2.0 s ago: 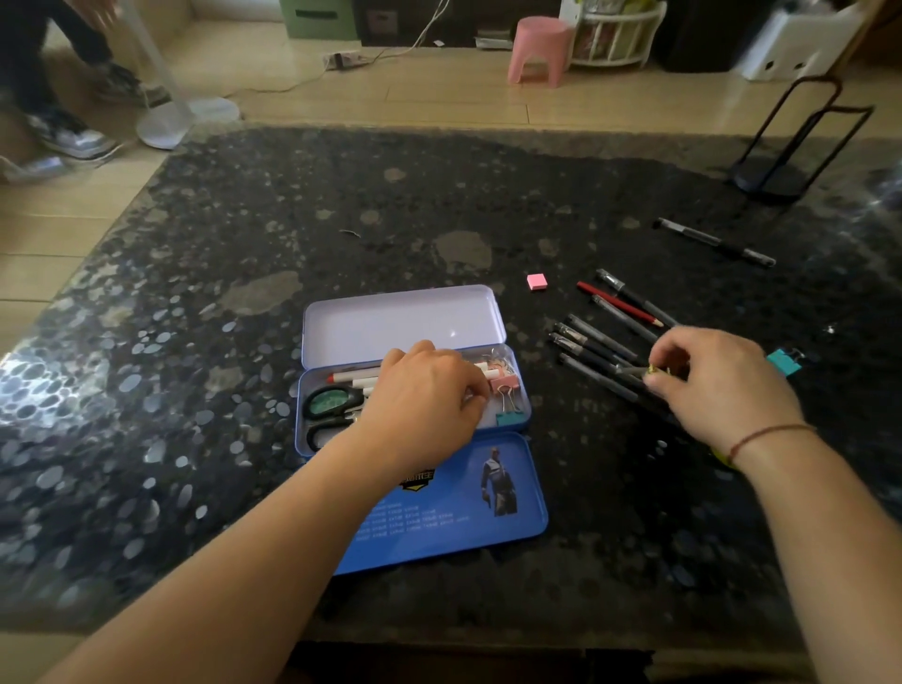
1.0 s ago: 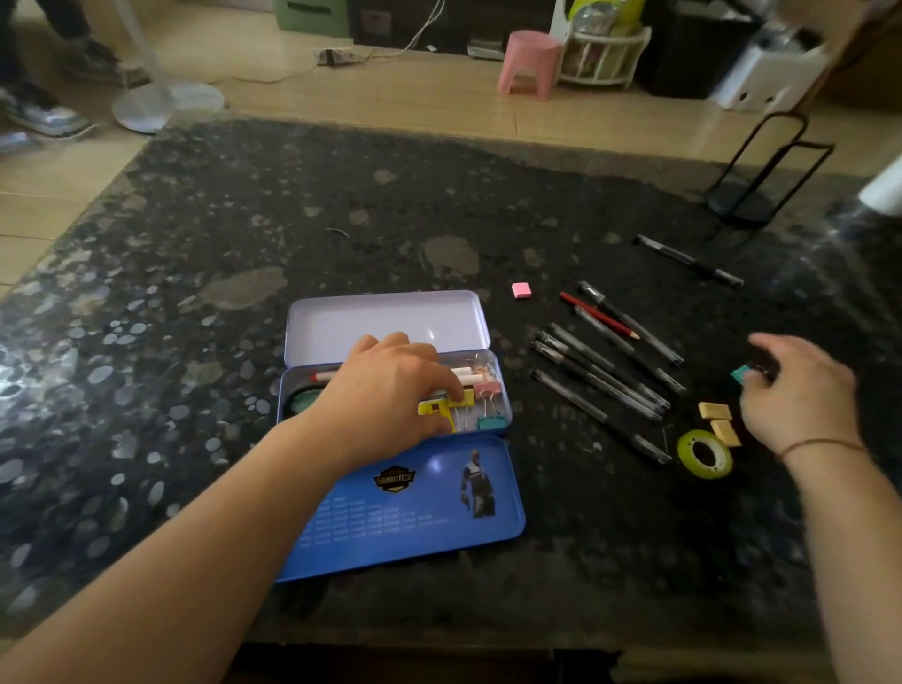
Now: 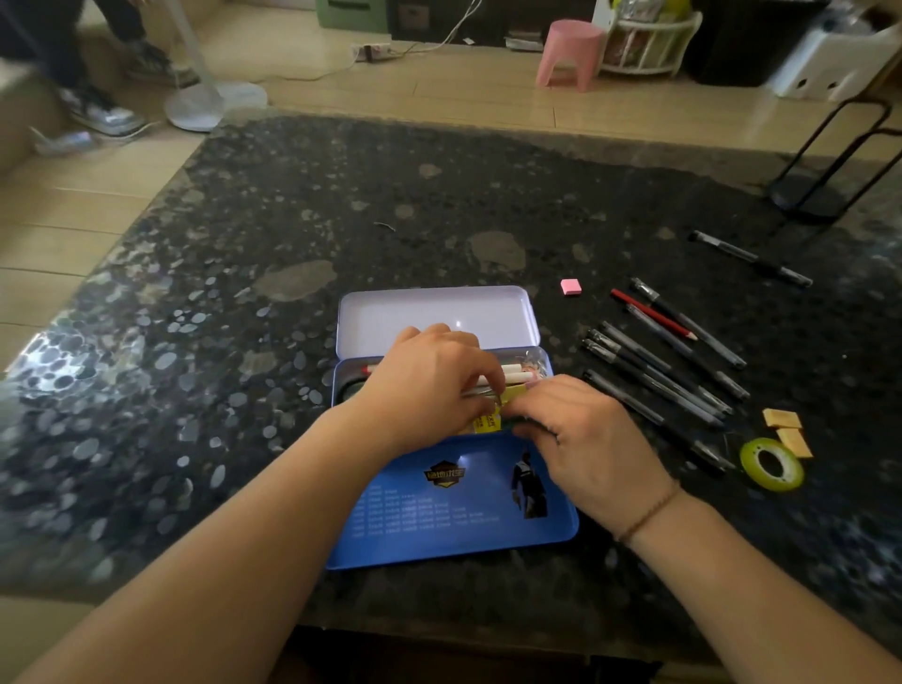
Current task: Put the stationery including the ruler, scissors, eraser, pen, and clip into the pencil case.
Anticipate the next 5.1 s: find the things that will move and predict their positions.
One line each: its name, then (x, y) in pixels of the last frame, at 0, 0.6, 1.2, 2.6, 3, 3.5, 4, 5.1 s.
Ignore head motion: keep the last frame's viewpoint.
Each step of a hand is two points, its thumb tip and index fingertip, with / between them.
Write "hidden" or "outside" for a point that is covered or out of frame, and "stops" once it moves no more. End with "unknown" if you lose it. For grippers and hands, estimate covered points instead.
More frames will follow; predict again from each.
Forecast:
yellow binder clip: (513, 394) (513, 394) (497, 401) (508, 392) (512, 389) stops
black gel pen: (658, 422) (658, 422) (658, 422) (658, 422) (658, 422) (658, 422) (658, 422) (487, 481)
left hand: (497, 397)/(504, 384) (482, 404)/(480, 398) (441, 380)/(451, 377) (486, 394)/(481, 358) (488, 450)/(494, 334) (445, 437)/(425, 370) (332, 511)/(282, 544) (383, 448)/(362, 440)
right hand: (517, 422)/(501, 410) (525, 406)/(491, 389) (490, 415)/(474, 403) (518, 391)/(507, 390) (500, 410)/(484, 404) (551, 415)/(589, 436) (538, 485)/(581, 506) (512, 489)/(506, 473)

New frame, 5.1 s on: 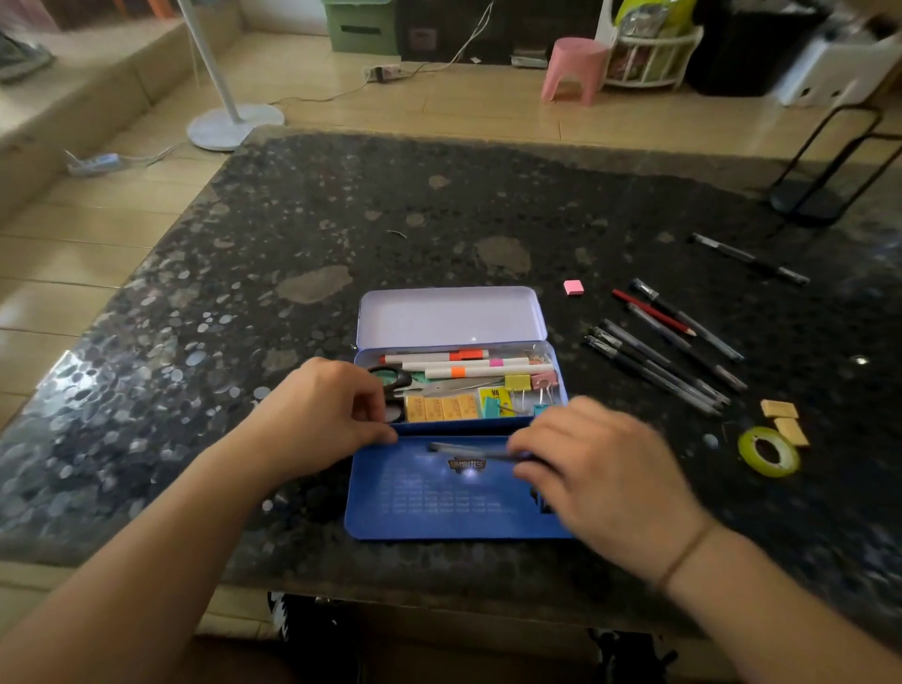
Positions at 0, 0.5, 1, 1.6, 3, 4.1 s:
blue pencil case tray: (465, 485) (466, 484) (487, 477) (489, 476) (508, 469) (531, 464)
black gel pen: (493, 453) (489, 449) (581, 425) stops
black gel pen: (653, 374) (638, 369) (536, 467) hidden hidden hidden
left hand: (397, 435)/(378, 427) (449, 453)/(448, 423) (491, 437)/(482, 424) (499, 533)/(499, 417) (554, 495)/(508, 370) (536, 524)/(538, 415)
right hand: (517, 469)/(512, 455) (639, 382)/(651, 364) (557, 457)/(554, 447) (676, 377)/(688, 360) (553, 479)/(557, 462) (711, 357)/(737, 333)

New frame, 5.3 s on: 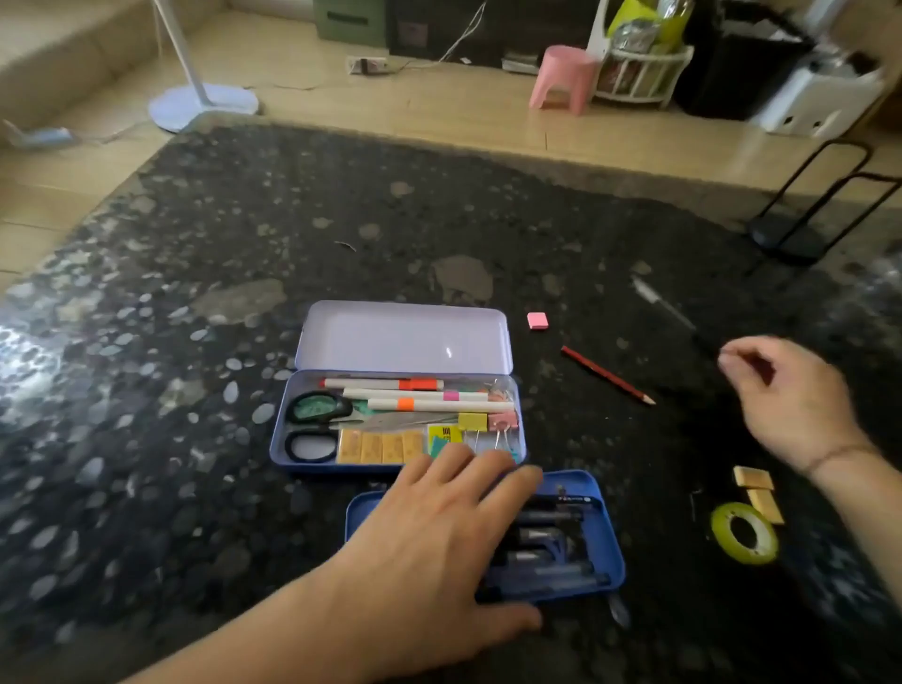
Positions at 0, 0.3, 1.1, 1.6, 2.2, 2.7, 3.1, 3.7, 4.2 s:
blue pencil case tray: (486, 543) (476, 567) (472, 552) (472, 561) (470, 564) stops
black gel pen: (543, 501) (543, 501) (543, 501) (543, 501) (466, 507) (459, 510) (459, 502) (459, 497) hidden
black gel pen: (688, 324) (519, 544) hidden hidden hidden hidden hidden hidden hidden
red pencil: (607, 375) (607, 375) (588, 371) (579, 369) (610, 391) stops
small pink eraser: (537, 320) (537, 320) (537, 324) (568, 375) (562, 382) stops
left hand: (560, 601)/(556, 450) (518, 621)/(494, 468) (496, 650)/(526, 571) (463, 573)/(487, 551) (367, 520)/(376, 488) (388, 517)/(391, 511) (388, 519)/(397, 505) (399, 532)/(401, 517) (390, 504)/(400, 494)
right hand: (722, 361)/(716, 358) (576, 571)/(570, 539) (532, 333)/(523, 310) (582, 424)/(573, 408) (549, 502)/(539, 487) (546, 498)/(536, 481) (518, 499)/(522, 490) (522, 498)/(524, 476) (525, 489)/(524, 473)

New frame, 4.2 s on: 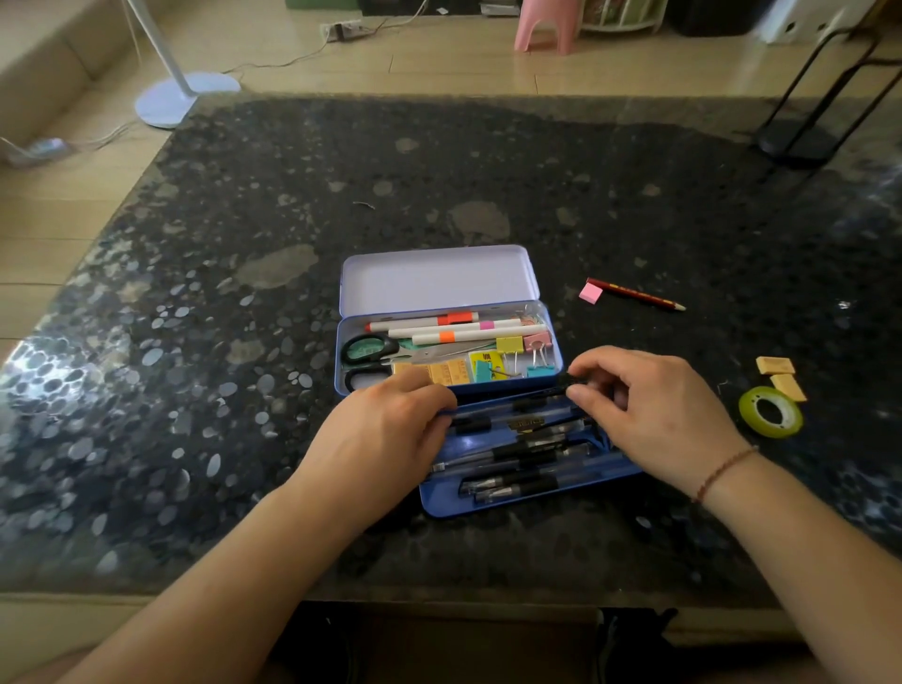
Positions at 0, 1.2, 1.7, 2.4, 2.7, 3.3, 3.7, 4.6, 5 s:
left hand: (450, 414)/(455, 408) (461, 438)/(477, 442) (487, 451)/(483, 445) (531, 399)/(541, 372) (404, 410)/(445, 370) (462, 446)/(461, 436) (464, 448)/(475, 449) (492, 450)/(500, 443) (501, 454)/(511, 441)
right hand: (567, 391)/(564, 377) (549, 439)/(536, 427) (537, 437)/(527, 418) (520, 413)/(512, 388) (541, 444)/(534, 426) (568, 444)/(571, 435) (564, 442)/(570, 432) (594, 443)/(593, 436) (567, 446)/(583, 442)

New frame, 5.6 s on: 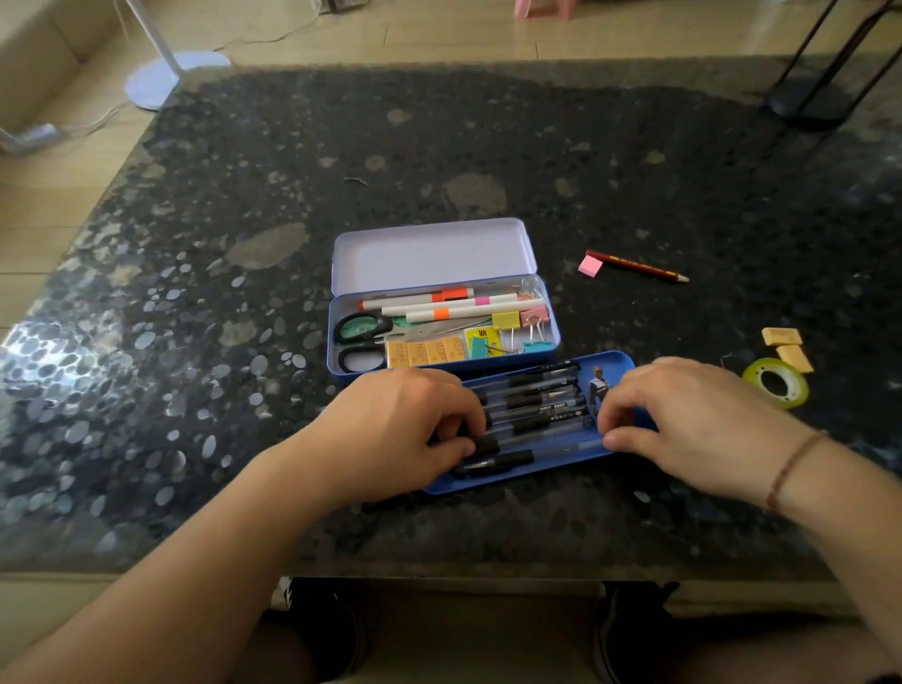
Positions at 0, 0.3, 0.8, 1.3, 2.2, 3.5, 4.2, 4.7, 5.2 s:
red pencil: (637, 265) (637, 265) (637, 265) (637, 265) (637, 265) (531, 465) stops
yellow-green tape roll: (775, 384) (775, 384) (775, 384) (775, 384) (775, 384) (775, 384) (625, 382) (613, 384) (613, 384)
tan eraser: (795, 358) (795, 358) (795, 358) (795, 358) (795, 358) (795, 358) (795, 358) (740, 373) (677, 390)
left hand: (475, 447)/(489, 432) (464, 450)/(481, 433) (519, 375)/(532, 357) (537, 331)/(540, 313) (501, 464)/(505, 439) (529, 467)/(533, 402) (539, 485)/(550, 384) (573, 494)/(582, 367) (571, 476)/(595, 382)
right hand: (586, 437)/(592, 432) (582, 437)/(588, 428) (619, 309)/(607, 300) (539, 372)/(532, 300) (547, 444)/(535, 427) (625, 382)/(616, 348) (605, 410)/(605, 336) (665, 373)/(686, 295) (688, 389)/(671, 378)

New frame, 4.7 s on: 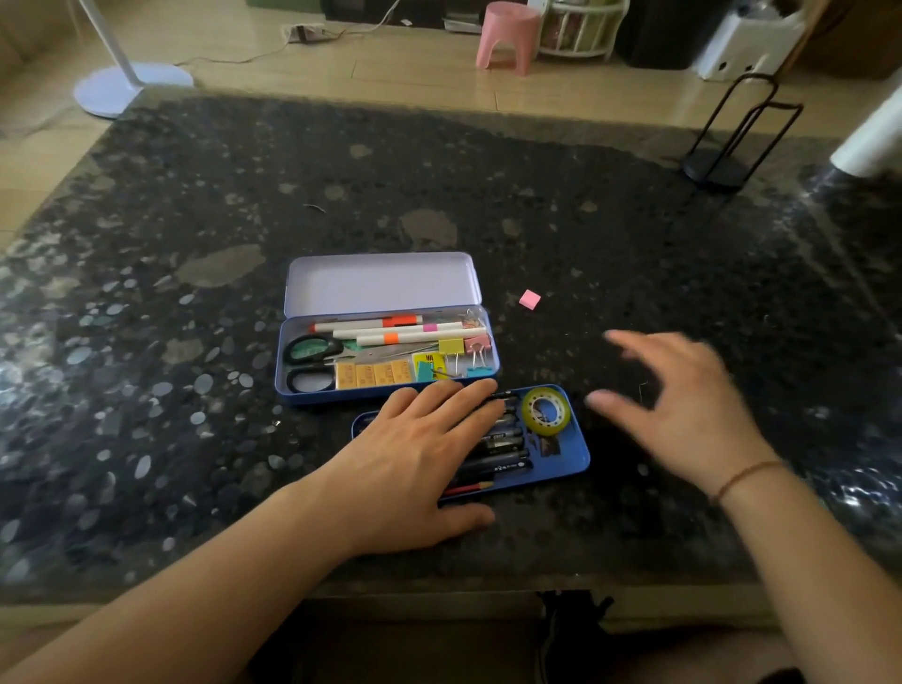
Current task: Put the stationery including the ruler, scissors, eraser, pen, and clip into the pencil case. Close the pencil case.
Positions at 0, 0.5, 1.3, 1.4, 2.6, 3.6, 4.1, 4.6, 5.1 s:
tan eraser: (647, 400) (596, 413) (539, 438) stops
tan eraser: (687, 368) (687, 368) (687, 368) (687, 368) (568, 430) (569, 439) stops
small pink eraser: (530, 299) (530, 299) (530, 299) (530, 299) (530, 299) (530, 299) (558, 450) (547, 459) (549, 460)
left hand: (503, 507)/(515, 390) (504, 492)/(527, 405) (502, 489)/(527, 405) (501, 490)/(528, 404) (539, 535)/(545, 447) (549, 527)/(553, 444) (505, 488)/(510, 392) (503, 490)/(510, 397) (415, 534)/(387, 394)
right hand: (589, 398)/(607, 329) (607, 412)/(591, 402) (532, 446)/(529, 415) (535, 445)/(532, 404) (566, 450)/(560, 434) (513, 315)/(512, 269) (560, 450)/(542, 447) (541, 456)/(530, 443) (552, 497)/(535, 352)

